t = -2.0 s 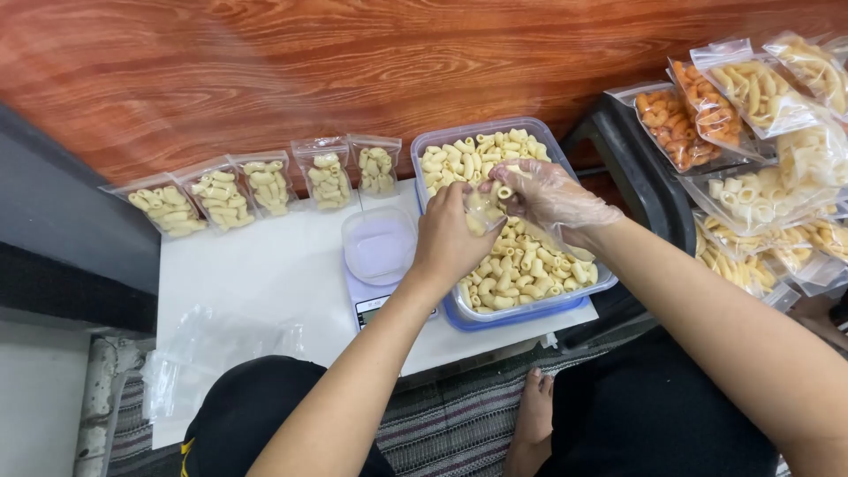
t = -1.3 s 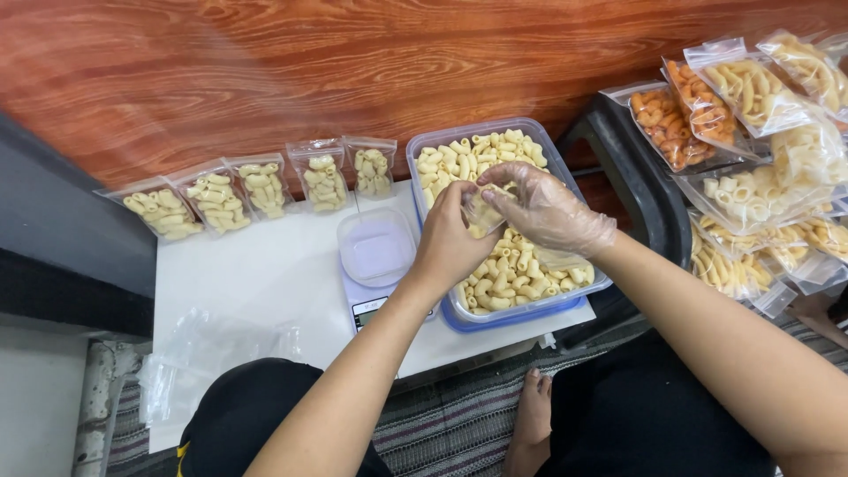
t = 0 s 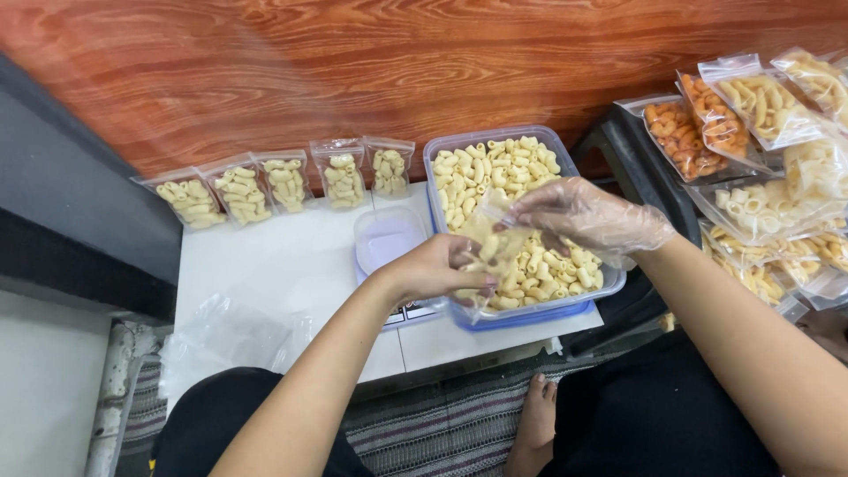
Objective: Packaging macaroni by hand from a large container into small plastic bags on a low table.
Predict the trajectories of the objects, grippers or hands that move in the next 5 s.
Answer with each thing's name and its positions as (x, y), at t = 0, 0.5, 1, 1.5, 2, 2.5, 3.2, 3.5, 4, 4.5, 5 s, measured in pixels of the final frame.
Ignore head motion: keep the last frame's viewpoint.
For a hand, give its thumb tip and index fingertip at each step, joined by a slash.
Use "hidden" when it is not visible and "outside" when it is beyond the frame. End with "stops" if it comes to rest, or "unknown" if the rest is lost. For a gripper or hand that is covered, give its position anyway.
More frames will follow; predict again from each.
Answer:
small clear zip bag: (485, 254) (421, 316) (422, 313) (429, 323) (428, 342) (423, 340) (426, 254) (415, 269) (408, 260) (405, 271) (393, 262)
left hand: (498, 282)/(482, 251) (432, 308)/(432, 317) (427, 296)/(435, 306) (429, 310)/(437, 316) (439, 362)/(432, 325) (424, 341)/(432, 319) (395, 274)/(383, 237) (417, 295)/(403, 268) (411, 280)/(402, 267) (412, 282)/(410, 274) (406, 287)/(392, 272)
right hand: (527, 224)/(501, 213) (485, 280)/(449, 295) (474, 267)/(449, 269) (484, 276)/(461, 289) (488, 322)/(457, 327) (479, 320)/(454, 325) (479, 262)/(451, 269) (463, 263)/(438, 271) (468, 261)/(436, 263) (473, 298)/(421, 269) (440, 260)/(415, 273)

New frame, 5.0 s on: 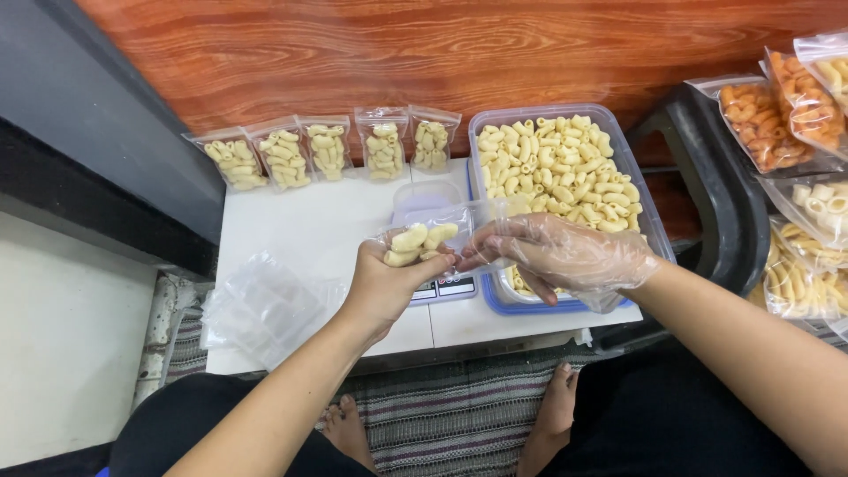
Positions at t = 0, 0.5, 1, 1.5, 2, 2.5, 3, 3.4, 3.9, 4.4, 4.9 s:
small clear zip bag: (444, 236) (450, 226) (446, 240) (456, 251) (452, 245) (448, 248) (449, 260) (446, 257) (448, 260) (448, 293) (441, 302)
left hand: (455, 262)/(441, 247) (445, 250)/(434, 234) (435, 226)/(435, 216) (446, 237)/(467, 230) (431, 223)/(460, 215) (427, 220)/(457, 220) (427, 223)/(463, 225) (421, 222)/(456, 217) (400, 218)/(463, 218) (444, 303)/(490, 294) (462, 304)/(480, 299)
right hand: (495, 237)/(466, 249) (511, 223)/(484, 243) (514, 250)/(474, 227) (516, 268)/(476, 246) (500, 273)/(461, 242) (502, 255)/(469, 243) (500, 302)/(461, 267) (496, 277)/(459, 254) (484, 282)/(448, 255) (495, 274)/(468, 285) (491, 324)/(446, 311)

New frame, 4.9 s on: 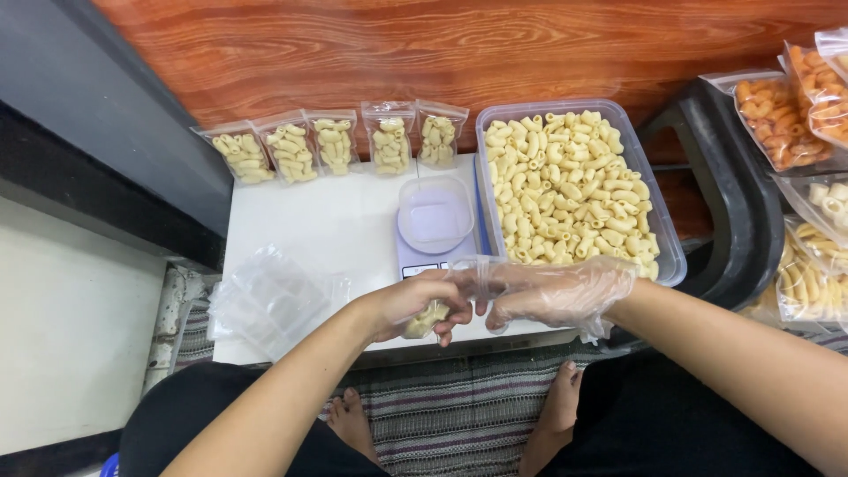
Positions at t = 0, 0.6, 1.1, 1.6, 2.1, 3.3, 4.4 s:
small clear zip bag: (444, 301) (442, 297) (444, 261) (443, 259) (439, 276) (460, 258) (440, 230)
handful of macaroni: hidden hidden hidden hidden (539, 212) (483, 243) hidden
left hand: (465, 302)/(483, 298) (458, 299)/(484, 288) (452, 270)/(474, 237) (441, 223)/(477, 229) (467, 280)/(471, 222) (491, 277)/(455, 230) (421, 222)/(421, 214)
right hand: (493, 322)/(449, 309) (492, 298)/(450, 295) (557, 194)/(553, 186) (525, 232)/(520, 202) (535, 233)/(527, 214) (511, 248)/(479, 243) (520, 246)/(459, 222)

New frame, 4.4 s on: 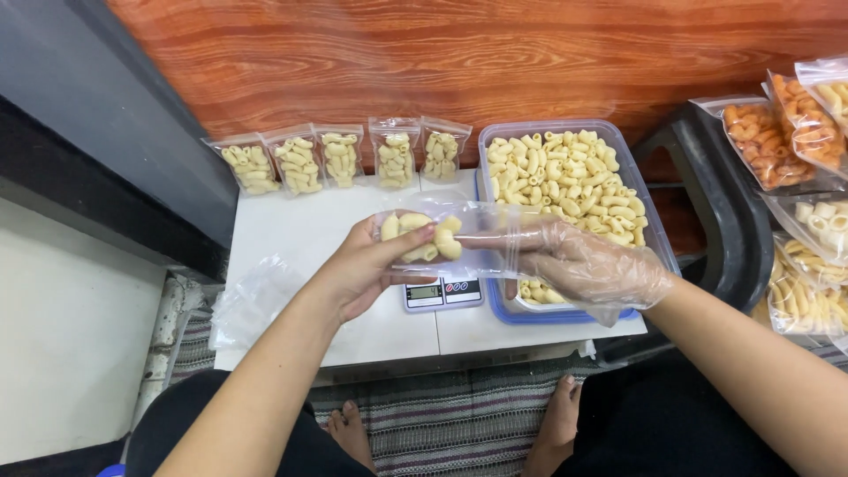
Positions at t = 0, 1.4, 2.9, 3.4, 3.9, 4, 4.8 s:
small clear zip bag: (444, 238) (441, 247) (434, 257) (434, 249) (438, 257) (437, 258) (451, 276)
left hand: (426, 230)/(425, 223) (441, 247)/(430, 224) (435, 248)/(429, 227) (436, 249)/(427, 219) (432, 258)/(433, 241) (439, 265)/(436, 246) (439, 254)/(448, 253)
right hand: (522, 256)/(463, 232) (529, 265)/(462, 273) (503, 283)/(480, 314) (532, 283)/(457, 282) (531, 300)/(462, 258) (527, 292)/(463, 260) (541, 306)/(457, 258)

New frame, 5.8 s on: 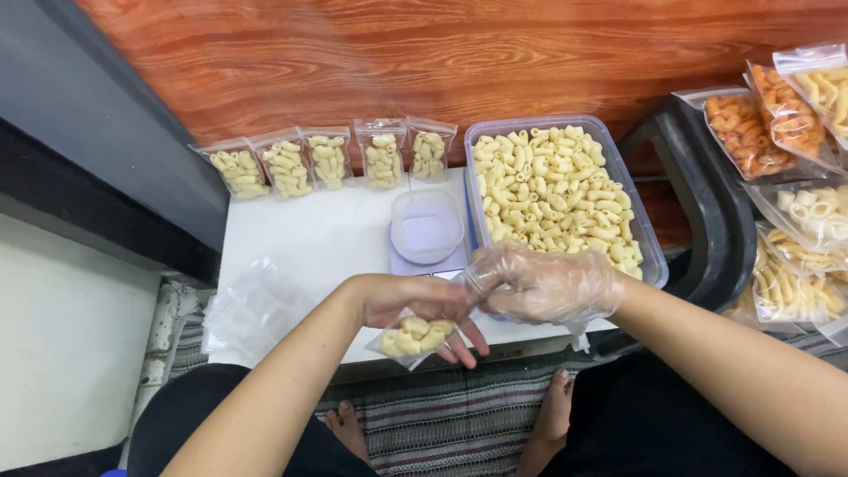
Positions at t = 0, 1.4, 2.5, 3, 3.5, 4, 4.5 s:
small clear zip bag: (431, 321) (424, 286) (445, 277) (444, 277) (431, 310) (450, 272) (429, 310)
handful of macaroni: hidden (517, 243) (485, 238) (465, 256) (473, 260) (502, 230) (473, 250)
left hand: (462, 283)/(487, 313) (461, 262)/(458, 230) (492, 293)/(477, 243) (492, 279)/(480, 252) (460, 246)/(486, 255) (490, 277)/(471, 239) (455, 248)/(488, 263)
right hand: (486, 299)/(487, 323) (517, 256)/(508, 242) (495, 240)/(469, 234) (494, 249)/(462, 251) (491, 253)/(465, 254) (509, 225)/(481, 221) (485, 253)/(465, 243)

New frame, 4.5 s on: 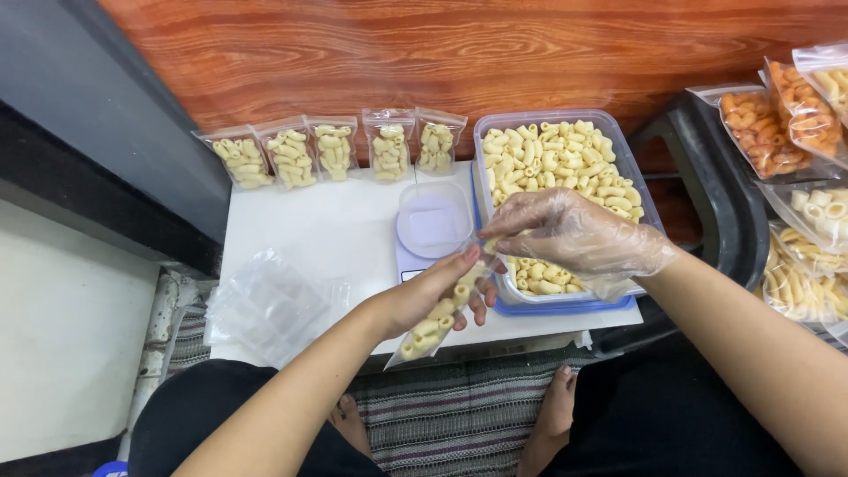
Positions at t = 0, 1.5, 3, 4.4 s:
small clear zip bag: (444, 307) (437, 333) (422, 331) (417, 338)
left hand: (473, 244)/(503, 260) (475, 250)/(521, 286) (461, 241)/(499, 258) (462, 263)/(478, 314)
right hand: (503, 250)/(482, 239) (503, 304)/(501, 328) (485, 297)/(460, 309) (452, 315)/(458, 341)

